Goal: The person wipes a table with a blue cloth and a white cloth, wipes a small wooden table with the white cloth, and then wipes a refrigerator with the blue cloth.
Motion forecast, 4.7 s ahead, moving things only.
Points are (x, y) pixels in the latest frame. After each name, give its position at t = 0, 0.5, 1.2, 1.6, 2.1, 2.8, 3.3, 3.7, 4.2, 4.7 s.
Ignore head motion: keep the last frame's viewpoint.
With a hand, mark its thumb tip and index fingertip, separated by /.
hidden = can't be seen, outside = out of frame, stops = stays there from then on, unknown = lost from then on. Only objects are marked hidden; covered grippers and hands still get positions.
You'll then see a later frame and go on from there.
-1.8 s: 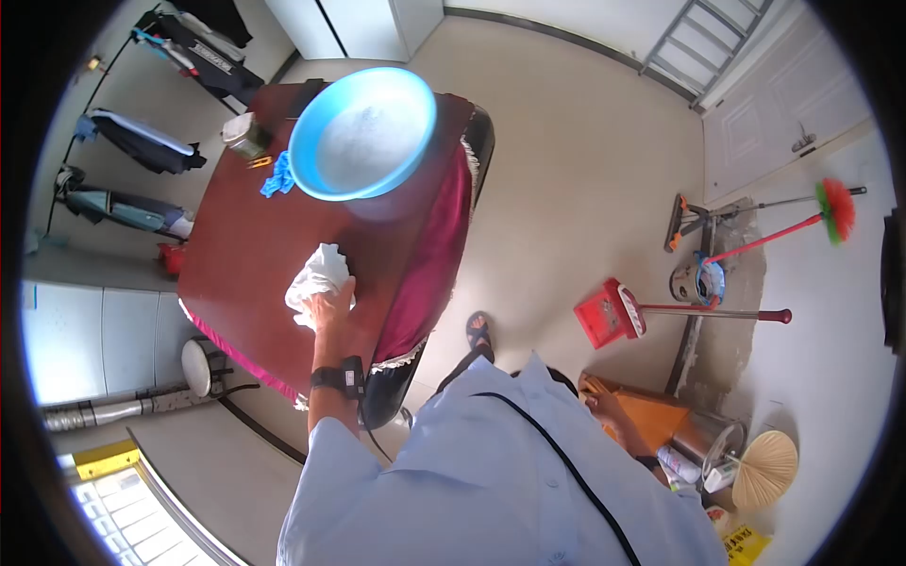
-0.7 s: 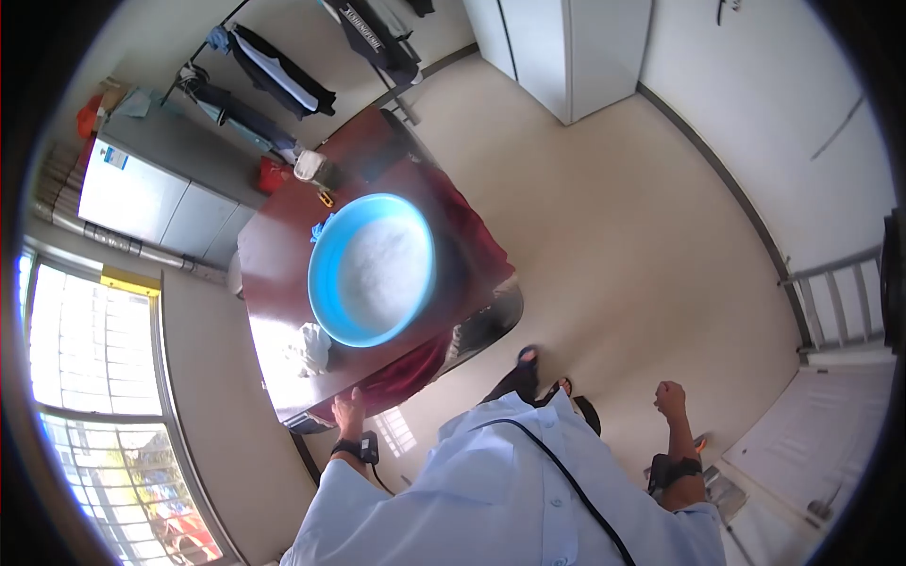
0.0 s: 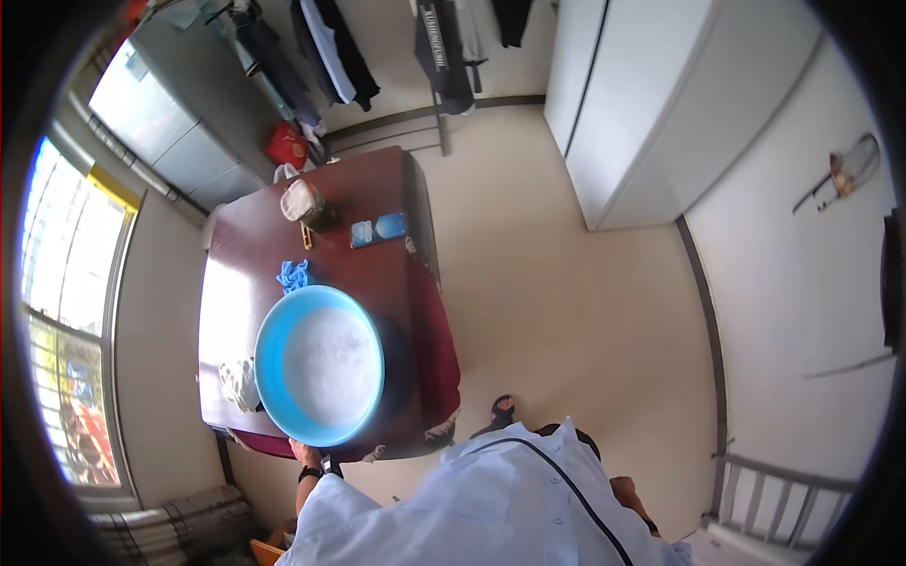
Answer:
white cloth: (239, 383) (239, 383) (239, 383) (239, 383) (239, 383) (239, 383) (242, 378) (261, 396) (323, 452) (415, 425)
left hand: (308, 435)/(308, 432) (377, 465)/(388, 469) (472, 489)/(481, 490) (469, 493)/(479, 495) (480, 509)/(484, 510) (270, 443)/(255, 451) (249, 373)/(222, 365) (270, 398)/(260, 391) (335, 435)/(323, 427) (437, 416)/(417, 416)
right hand: (607, 486)/(605, 491) (633, 317)/(636, 324) (583, 287)/(585, 293) (577, 314)/(579, 315) (546, 327)/(545, 324) (511, 299)/(510, 301) (580, 376)/(583, 383) (581, 373)/(585, 378) (527, 334)/(528, 332) (621, 317)/(625, 324)

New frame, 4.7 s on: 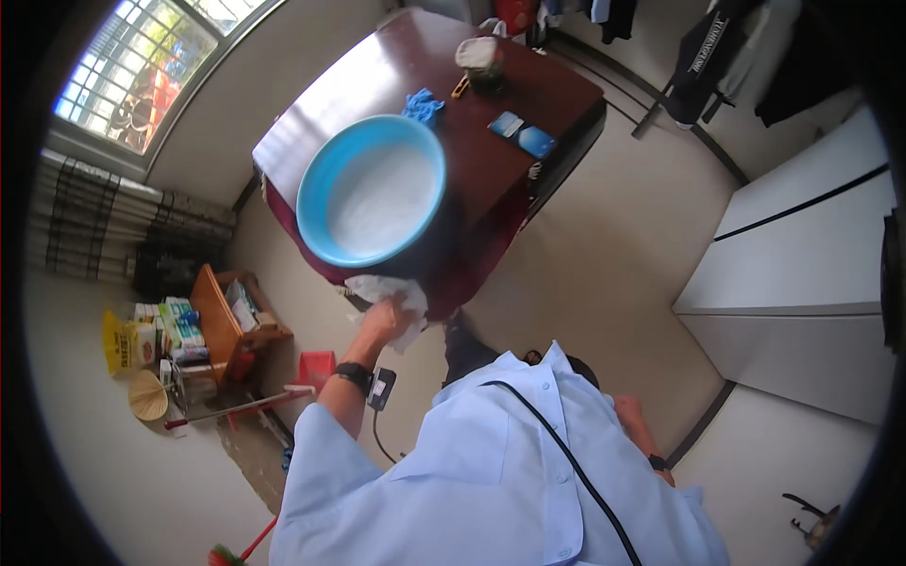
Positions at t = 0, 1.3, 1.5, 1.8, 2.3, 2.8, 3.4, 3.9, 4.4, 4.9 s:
white cloth: (395, 303) (607, 205) (597, 202) (585, 182) (615, 142) (646, 100) (600, 62) (567, 54) (471, 50) (472, 65)
left hand: (415, 315)/(403, 299) (605, 177)/(604, 182) (599, 176)/(594, 185) (580, 150)/(579, 163) (623, 102)/(632, 115) (646, 54)/(652, 70) (581, 25)/(601, 20) (551, 10)/(562, 14) (482, 0)/(459, 13) (411, 88)/(393, 98)
right hand: (615, 399)/(612, 407) (607, 172)/(616, 188) (598, 174)/(611, 185) (610, 136)/(592, 121) (628, 101)/(614, 100) (654, 57)/(651, 63) (605, 30)/(586, 16) (564, 3)/(547, 5) outside outside

